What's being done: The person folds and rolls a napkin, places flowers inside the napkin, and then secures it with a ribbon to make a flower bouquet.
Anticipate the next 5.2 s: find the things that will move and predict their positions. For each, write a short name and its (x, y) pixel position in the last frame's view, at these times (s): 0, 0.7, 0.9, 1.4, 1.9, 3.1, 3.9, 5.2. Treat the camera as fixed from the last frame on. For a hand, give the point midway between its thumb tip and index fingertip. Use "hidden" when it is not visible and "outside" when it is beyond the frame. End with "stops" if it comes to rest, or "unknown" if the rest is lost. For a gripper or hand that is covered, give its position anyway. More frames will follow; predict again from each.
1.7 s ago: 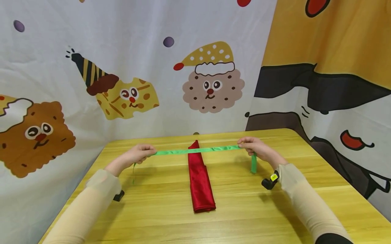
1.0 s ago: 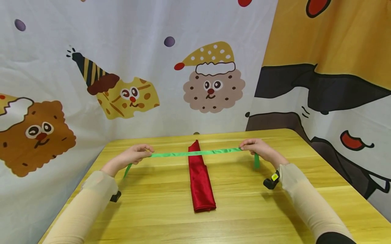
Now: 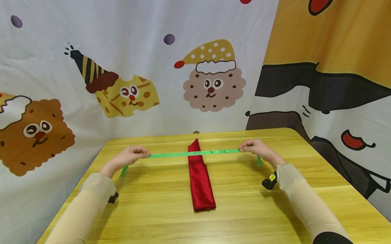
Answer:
green satin ribbon: (196, 153) (196, 154) (196, 154) (194, 152) (192, 146) (188, 136) stops
left hand: (149, 155) (149, 156) (149, 155) (147, 154) (145, 148) (146, 138) (151, 138) (152, 140)
right hand: (241, 149) (242, 150) (241, 151) (239, 148) (236, 141) (228, 133) (226, 136) (225, 136)

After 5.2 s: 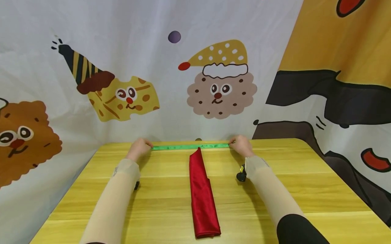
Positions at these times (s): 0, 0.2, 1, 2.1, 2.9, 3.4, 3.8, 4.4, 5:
green satin ribbon: (191, 147) (191, 148) (187, 153) (185, 160) (185, 169) (185, 175) (185, 179) (186, 184) (186, 186)
left hand: (150, 147) (151, 149) (150, 155) (149, 163) (147, 171) (147, 178) (148, 183) (146, 188) (147, 189)
right hand: (230, 145) (231, 147) (232, 150) (236, 157) (241, 164) (245, 172) (247, 176) (248, 180) (249, 174)

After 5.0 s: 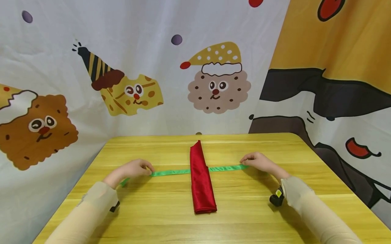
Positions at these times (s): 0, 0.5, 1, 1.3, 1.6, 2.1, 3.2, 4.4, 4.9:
green satin ribbon: (186, 171) (186, 171) (186, 172) (186, 172) (185, 172) (186, 170) (194, 170) (200, 165) (200, 165)
left hand: (153, 173) (150, 167) (167, 164) (177, 164) (188, 165) (194, 165) (194, 166) (195, 168) (197, 163)
right hand: (243, 162) (244, 159) (228, 155) (219, 156) (209, 157) (204, 162) (205, 164) (198, 160) (199, 159)

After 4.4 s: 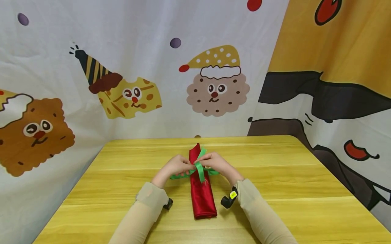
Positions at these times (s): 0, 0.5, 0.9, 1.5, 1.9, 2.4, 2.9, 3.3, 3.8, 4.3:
left hand: (194, 171) (196, 167) (196, 159) (185, 157) (174, 157) (161, 163) (157, 169) (155, 173) (153, 175) (149, 179)
right hand: (198, 163) (199, 162) (198, 162) (206, 154) (218, 152) (230, 157) (236, 159) (242, 162) (245, 163) (248, 162)

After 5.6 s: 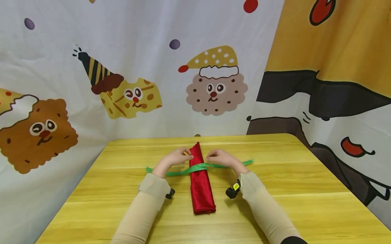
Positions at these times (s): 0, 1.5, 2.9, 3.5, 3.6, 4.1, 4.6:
left hand: (192, 157) (193, 166) (197, 166) (196, 167) stops
right hand: (207, 160) (205, 163) (205, 160) (204, 162) (204, 162) (205, 164) (200, 169)

